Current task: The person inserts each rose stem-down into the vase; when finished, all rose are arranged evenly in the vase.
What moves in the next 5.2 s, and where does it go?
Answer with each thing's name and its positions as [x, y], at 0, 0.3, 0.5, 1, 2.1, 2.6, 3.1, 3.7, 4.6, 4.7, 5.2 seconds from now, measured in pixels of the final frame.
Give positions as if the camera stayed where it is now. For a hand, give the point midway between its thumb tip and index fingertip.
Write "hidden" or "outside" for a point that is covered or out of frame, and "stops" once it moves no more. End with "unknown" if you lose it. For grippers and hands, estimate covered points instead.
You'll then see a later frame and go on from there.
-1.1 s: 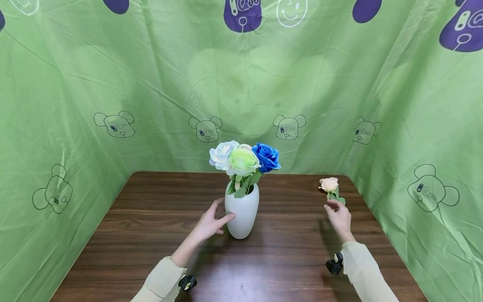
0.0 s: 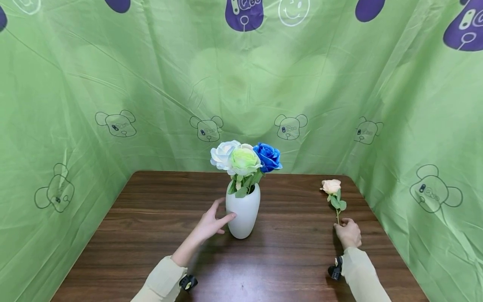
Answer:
peach rose: [334, 195] [332, 199] [329, 200] [322, 194] [302, 159] [305, 142] [334, 120] [285, 133] [255, 180] [251, 180] [251, 185]
right hand: [341, 224] [336, 228] [332, 229] [323, 220] [300, 199] [291, 188] [292, 171] [263, 181] [260, 190] [257, 192] [249, 191]

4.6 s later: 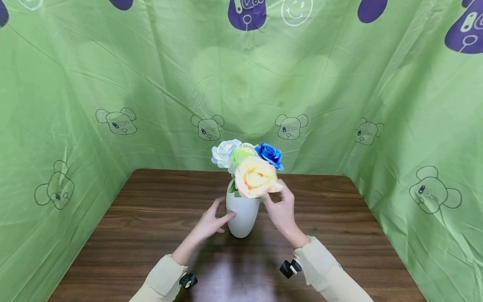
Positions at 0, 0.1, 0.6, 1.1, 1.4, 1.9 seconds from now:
peach rose: [256, 180] [252, 179] [252, 184] [264, 171] [258, 173] [265, 179]
right hand: [261, 189] [258, 191] [250, 190] [258, 183] [253, 184] [259, 182]

